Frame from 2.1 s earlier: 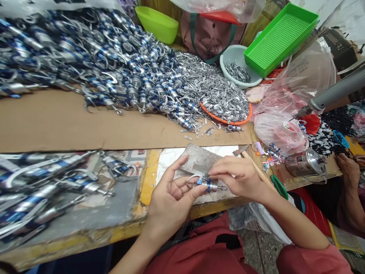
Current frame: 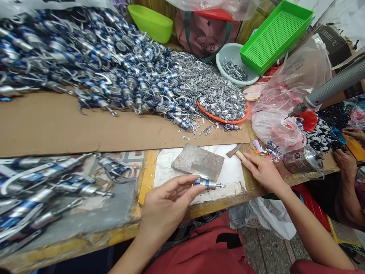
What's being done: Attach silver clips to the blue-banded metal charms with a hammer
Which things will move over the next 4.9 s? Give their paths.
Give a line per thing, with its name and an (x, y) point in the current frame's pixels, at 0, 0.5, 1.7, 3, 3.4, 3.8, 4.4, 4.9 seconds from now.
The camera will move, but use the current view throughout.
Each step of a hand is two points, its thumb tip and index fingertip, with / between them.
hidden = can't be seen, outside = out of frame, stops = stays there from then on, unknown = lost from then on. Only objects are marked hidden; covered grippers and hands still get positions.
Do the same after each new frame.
left hand: (205, 184)/(198, 177) (200, 182)/(200, 183) (197, 189)/(197, 188) (205, 183)/(185, 158) (205, 182)/(191, 158) (203, 184)/(207, 180) (203, 182)/(187, 158) (205, 181)/(182, 154)
right hand: (244, 161)/(240, 154) (206, 131)/(203, 136) (213, 200)/(204, 201) (211, 167)/(206, 173) (217, 180)/(204, 183) (225, 181)/(211, 181) (248, 184)/(235, 170) (245, 174)/(238, 157)

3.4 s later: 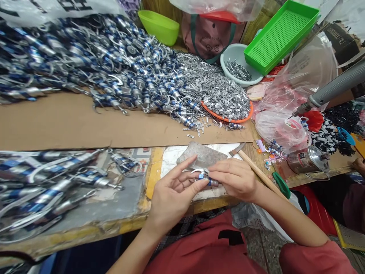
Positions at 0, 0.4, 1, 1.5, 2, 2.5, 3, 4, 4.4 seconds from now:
wooden-handled hammer: (261, 175) (261, 175) (254, 167) (253, 170) (263, 172) stops
blue-banded metal charm: (206, 179) (209, 180) (208, 180) (208, 179) (205, 177) (208, 176) (202, 171) (207, 177) (206, 177)
left hand: (209, 178)/(195, 156) (207, 180)/(211, 176) (207, 178)/(192, 155) (209, 177)/(188, 151) (204, 175)/(198, 158) (203, 176)/(204, 174) (201, 174)/(207, 168) (212, 183)/(198, 161) (210, 181)/(189, 167)
right hand: (220, 177)/(208, 179) (228, 178)/(215, 178) (252, 182)/(238, 167) (248, 173)/(242, 155) (210, 132)/(207, 135) (212, 134)/(207, 133) (203, 169)/(202, 176) (208, 140)/(205, 140) (214, 134)/(205, 129)

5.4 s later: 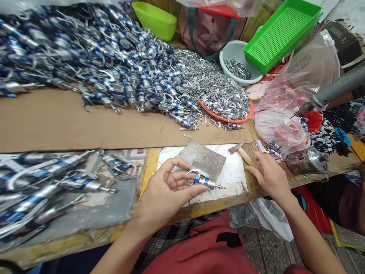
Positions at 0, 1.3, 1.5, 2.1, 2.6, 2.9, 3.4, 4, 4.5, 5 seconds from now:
wooden-handled hammer: (257, 169) (261, 170) (261, 170) (261, 173) (261, 176) stops
blue-banded metal charm: (184, 122) (184, 122) (184, 122) (185, 125) (197, 176) (199, 178) (200, 181) (203, 182) (203, 182) (206, 181)
right hand: (248, 165)/(247, 156) (238, 144)/(233, 139) (210, 128)/(201, 126) (223, 124)/(210, 118) (205, 174)/(194, 170) (205, 188)/(199, 174) (215, 191)/(199, 189) (212, 147)/(208, 149) (211, 181)/(205, 169) (216, 177)/(202, 179)

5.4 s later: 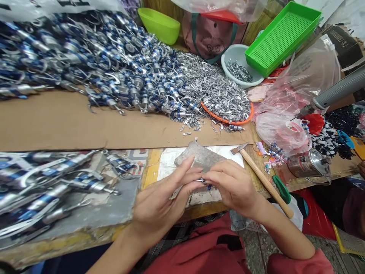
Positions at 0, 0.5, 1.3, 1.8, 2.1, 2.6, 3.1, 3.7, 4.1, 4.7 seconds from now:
wooden-handled hammer: (263, 178) (263, 178) (263, 178) (263, 178) (263, 178) (263, 178) (263, 178) (258, 170) (254, 187) (262, 178)
left hand: (195, 182)/(195, 155) (194, 183)/(203, 166) (197, 182)/(202, 180) (202, 182)/(201, 172) (204, 184)/(189, 157) (207, 183)/(190, 155) (203, 185)/(192, 156) (203, 184)/(194, 158) (203, 183)/(191, 157) (205, 185)/(200, 175)
right hand: (214, 176)/(201, 181) (207, 178)/(203, 183) (215, 198)/(203, 197) (215, 197)/(202, 190) (214, 166)/(209, 165) (216, 137)/(211, 136) (207, 185)/(208, 188) (250, 165)/(249, 156) (248, 187)/(234, 171) (252, 176)/(247, 162)

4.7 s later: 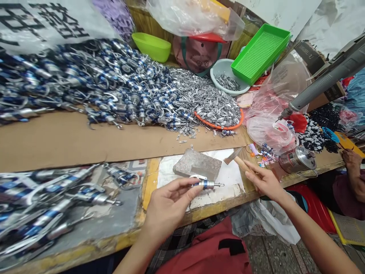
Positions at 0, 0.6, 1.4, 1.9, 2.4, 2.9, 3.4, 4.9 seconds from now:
wooden-handled hammer: (253, 174) (264, 176) (264, 176) (264, 176) (264, 176) (264, 176) hidden (240, 177)
blue-banded metal charm: (204, 184) (203, 191) (209, 177) (203, 179) (207, 184) (206, 185) stops
left hand: (203, 187)/(198, 178) (197, 190)/(197, 193) (202, 180)/(205, 178) (203, 184)/(201, 163) (201, 182)/(204, 186) (206, 186)/(193, 164) (207, 186)/(192, 166) (206, 185)/(188, 163)
right hand: (247, 175)/(241, 163) (193, 149)/(182, 149) (214, 144)/(208, 145) (209, 178)/(206, 182) (218, 195)/(208, 194) (211, 173)/(206, 171) (209, 142)/(205, 143) (244, 186)/(232, 171)

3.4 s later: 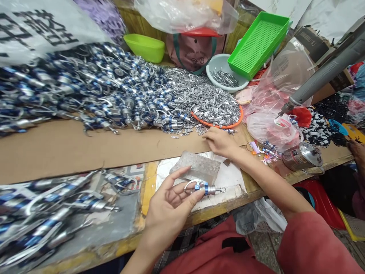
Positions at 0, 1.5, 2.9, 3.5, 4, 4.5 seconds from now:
wooden-handled hammer: hidden (238, 180) hidden (256, 179) stops
blue-banded metal charm: (204, 189) (203, 189) (204, 184) (192, 177) (197, 185) (202, 187)
left hand: (205, 189)/(190, 167) (204, 188)/(187, 165) (199, 184)/(199, 186) (194, 182)/(195, 166) (198, 189)/(203, 178) (195, 189)/(201, 190)
right hand: (208, 141)/(203, 143) (244, 187)/(230, 173) (200, 137)/(198, 142) (199, 182)/(195, 184) (203, 186)/(200, 189) (214, 198)/(204, 200)

